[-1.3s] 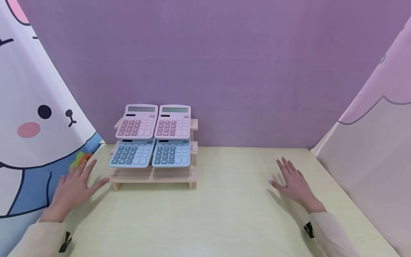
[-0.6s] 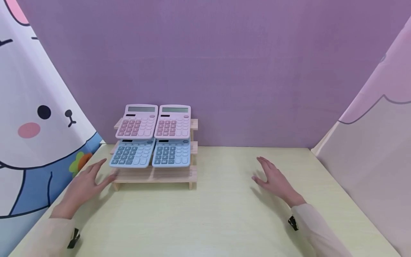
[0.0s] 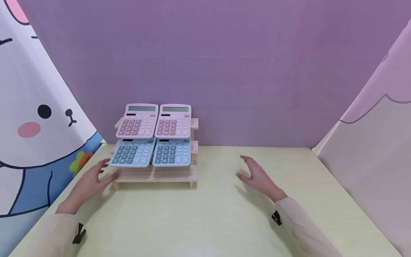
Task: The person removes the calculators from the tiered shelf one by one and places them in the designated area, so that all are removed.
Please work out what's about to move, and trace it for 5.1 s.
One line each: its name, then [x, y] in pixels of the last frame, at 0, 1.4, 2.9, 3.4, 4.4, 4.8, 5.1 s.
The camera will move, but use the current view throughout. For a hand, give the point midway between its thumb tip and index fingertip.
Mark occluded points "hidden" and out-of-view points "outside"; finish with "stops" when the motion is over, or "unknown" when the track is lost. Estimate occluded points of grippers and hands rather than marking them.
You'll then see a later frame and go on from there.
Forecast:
right hand: [237, 165] [201, 170] [192, 172] stops

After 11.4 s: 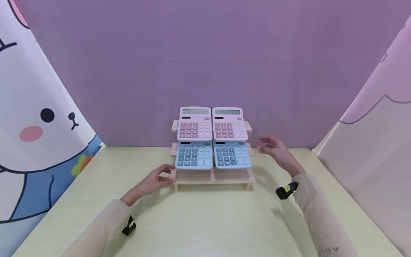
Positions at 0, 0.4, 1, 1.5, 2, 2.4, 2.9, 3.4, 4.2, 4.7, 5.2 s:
pink calculator: [229, 124] [229, 124] [229, 124] [230, 124] [230, 124] [230, 124] [231, 124] [232, 124] [241, 124] [248, 125] [256, 127]
right hand: [256, 143] [253, 139] [247, 136] [245, 135] [245, 135] [245, 135] [246, 135] [248, 135] [256, 135] [264, 136] [273, 138]

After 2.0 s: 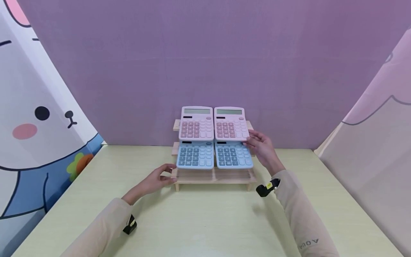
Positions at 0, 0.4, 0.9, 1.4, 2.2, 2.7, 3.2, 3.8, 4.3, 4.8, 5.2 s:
pink calculator: [231, 124] [232, 124] [232, 124] [233, 124] [242, 124] [250, 126] [258, 127] [268, 128] [273, 132] [273, 140] [273, 146]
right hand: [246, 135] [246, 135] [247, 135] [249, 135] [258, 135] [265, 137] [274, 139] [286, 141] [291, 145] [290, 152] [290, 158]

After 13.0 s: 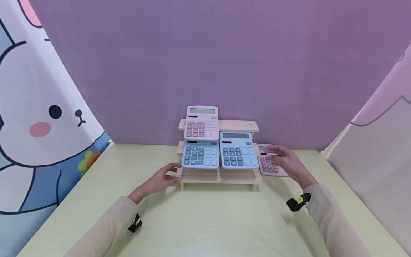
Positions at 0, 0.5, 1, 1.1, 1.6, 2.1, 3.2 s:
right hand: [267, 152] [259, 145] [243, 143] [239, 143] [228, 140] [219, 136] [216, 134]

